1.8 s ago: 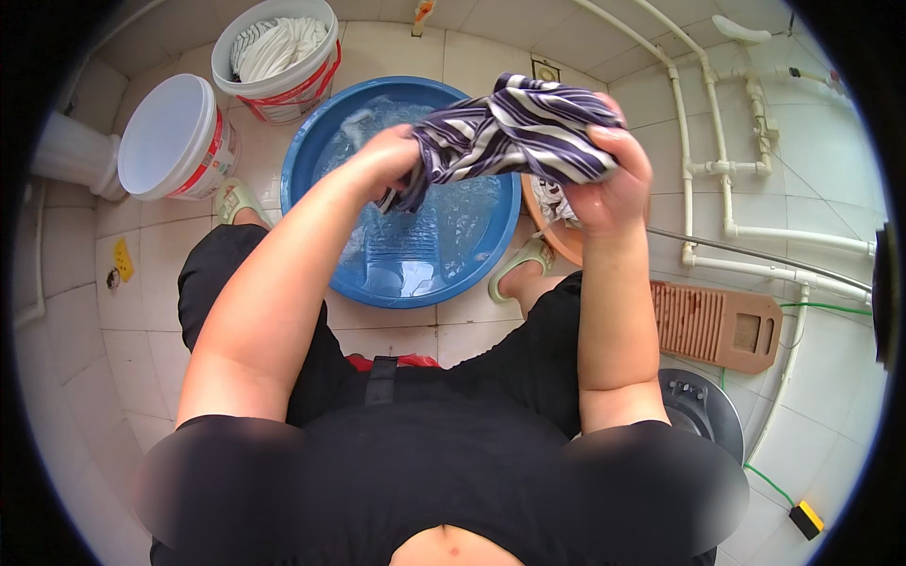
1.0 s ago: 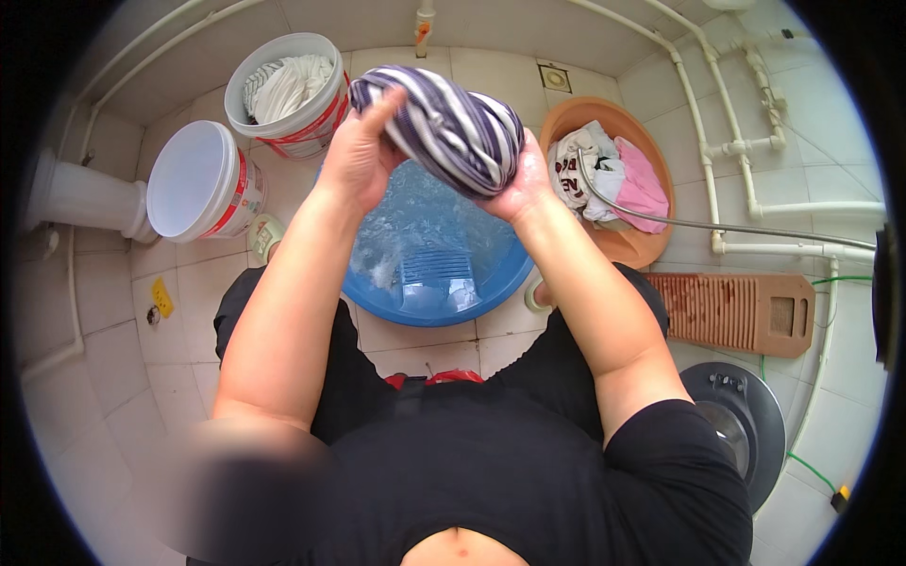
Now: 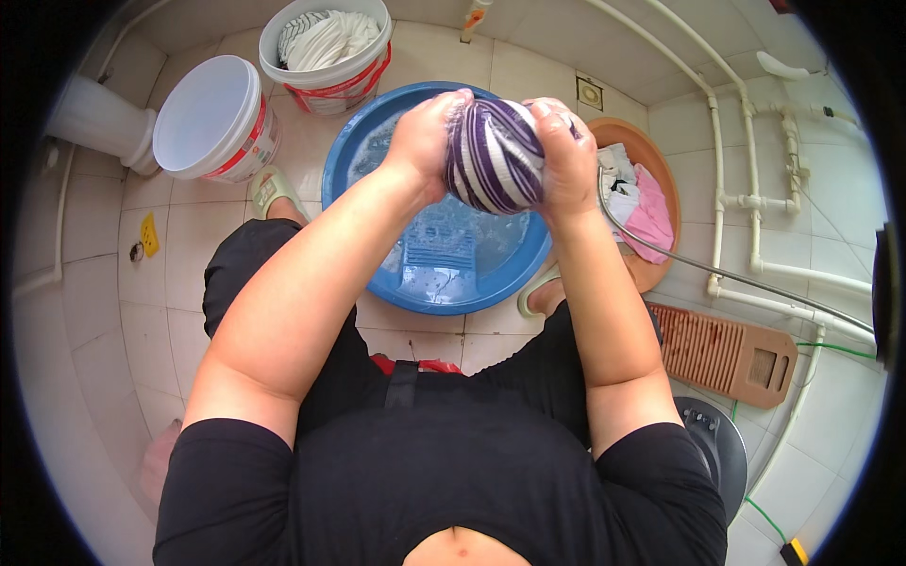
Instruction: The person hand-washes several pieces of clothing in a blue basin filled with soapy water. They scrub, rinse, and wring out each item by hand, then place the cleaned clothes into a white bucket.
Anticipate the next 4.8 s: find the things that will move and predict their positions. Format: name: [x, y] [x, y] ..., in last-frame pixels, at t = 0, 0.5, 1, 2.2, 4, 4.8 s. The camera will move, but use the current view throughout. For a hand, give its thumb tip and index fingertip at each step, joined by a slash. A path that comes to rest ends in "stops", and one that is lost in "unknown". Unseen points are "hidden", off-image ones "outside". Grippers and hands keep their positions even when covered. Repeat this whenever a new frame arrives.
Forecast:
purple and white striped garment: [494, 153] [469, 210] [490, 152] [486, 215] [483, 206] [502, 203]
left hand: [463, 91]/[478, 98] [488, 161]/[478, 174] [452, 83]/[456, 78] [470, 92]/[484, 102] [460, 84]/[479, 95] [492, 104]/[494, 109]
right hand: [538, 109]/[522, 110] [463, 202]/[486, 193] [537, 158]/[529, 158] [479, 214]/[489, 199] [477, 190]/[483, 170] [504, 189]/[501, 187]

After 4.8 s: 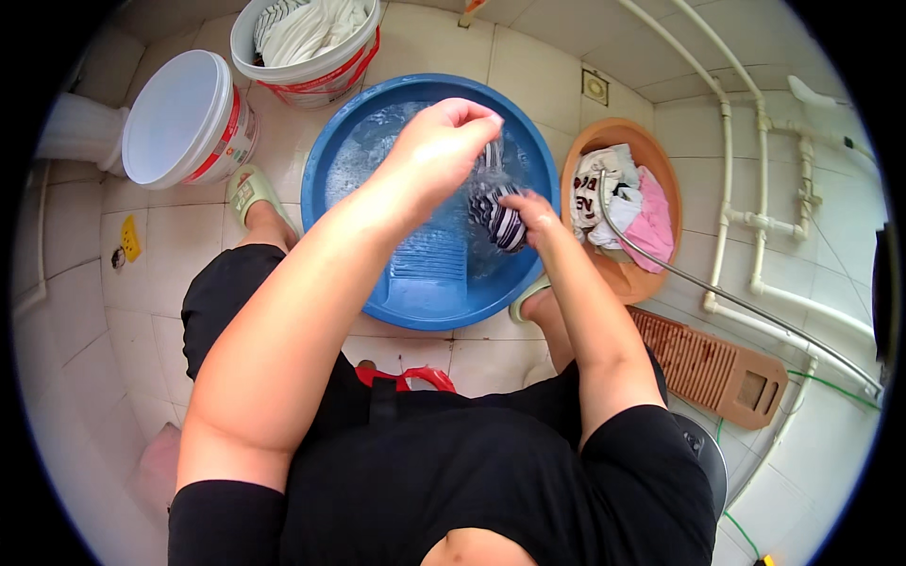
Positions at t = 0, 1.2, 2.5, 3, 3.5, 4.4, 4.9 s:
purple and white striped garment: [497, 212] [535, 221] [488, 207] [454, 234] [429, 286] outside [345, 9]
left hand: [492, 124]/[494, 125] [503, 244]/[554, 203] [477, 140]/[502, 153] [499, 201]/[512, 216] [493, 247]/[477, 254] [302, 53]/[304, 51] [449, 99]/[465, 110]
right hand: [499, 198]/[496, 194] [572, 177]/[527, 169] [518, 208]/[527, 210] [454, 286]/[476, 284] [435, 324]/[458, 323] [396, 0]/[386, 12] [633, 164]/[628, 166]

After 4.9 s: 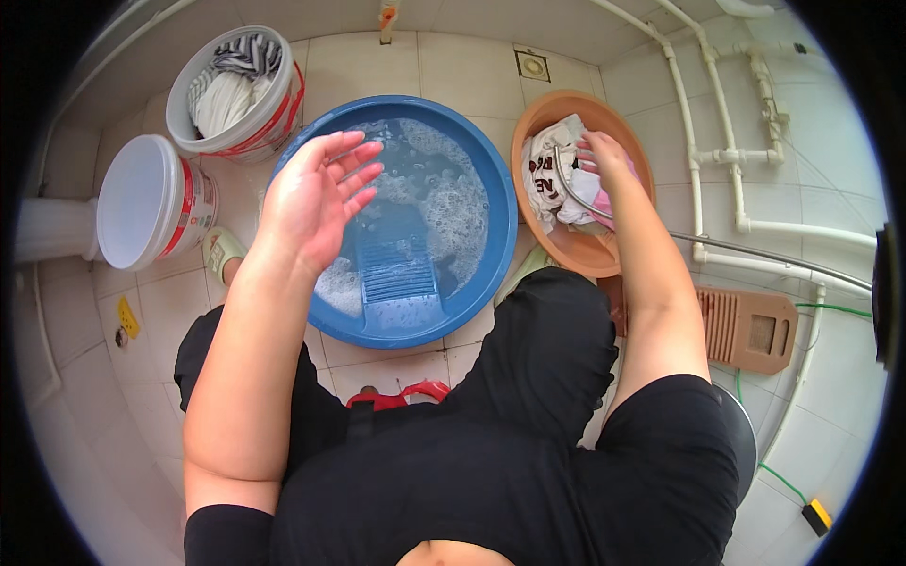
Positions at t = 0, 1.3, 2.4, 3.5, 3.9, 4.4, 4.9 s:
white garment with olive trim: [578, 177] [538, 125] [378, 147] [441, 204] [445, 119] [431, 185] [465, 198]
left hand: [338, 134]/[363, 137] [379, 152]/[401, 161] [291, 133]/[305, 129] [309, 133]/[337, 131] [254, 139]/[286, 131] [266, 132]/[305, 128] [323, 133]/[357, 135]
right hand: [580, 134]/[576, 138] [602, 147]/[586, 126] [440, 166]/[447, 149] [463, 222]/[467, 210] [699, 54]/[645, 18] [471, 156]/[477, 156] [430, 228]/[433, 193]

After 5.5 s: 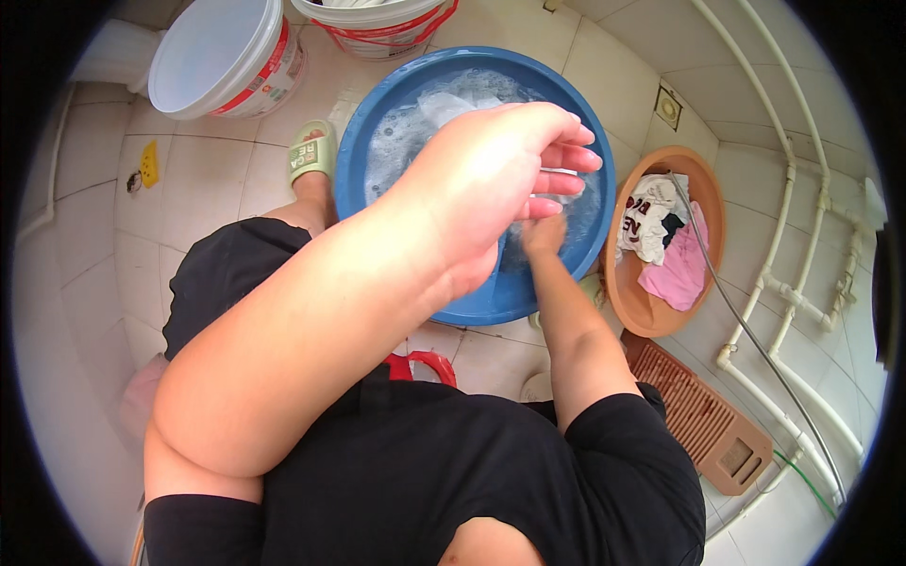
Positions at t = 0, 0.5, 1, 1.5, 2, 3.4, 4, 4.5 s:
white garment with olive trim: [460, 108] [602, 199] [748, 167] [540, 218] [552, 189] [711, 181] [539, 208] [533, 208]
left hand: [565, 113]/[584, 139] [568, 84]/[589, 115] [549, 71]/[579, 101] [550, 86]/[578, 111] [561, 114]/[587, 137] [552, 73]/[582, 100] [554, 104]/[576, 127] [553, 100]/[577, 124]
right hand: [529, 222]/[539, 211] [671, 215]/[668, 203] unknown

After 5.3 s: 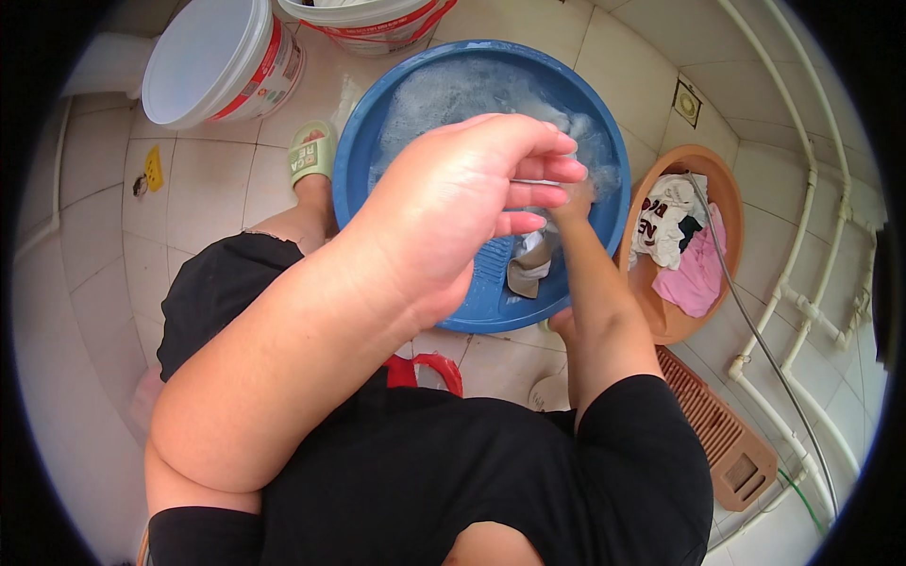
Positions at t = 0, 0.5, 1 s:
white garment with olive trim: [535, 252] [525, 256] [645, 206]
left hand: [542, 121]/[571, 145] [544, 128]/[575, 151] [564, 102]/[592, 132]
right hand: [546, 192]/[557, 179] [519, 201]/[538, 199] [745, 217]/[710, 177]

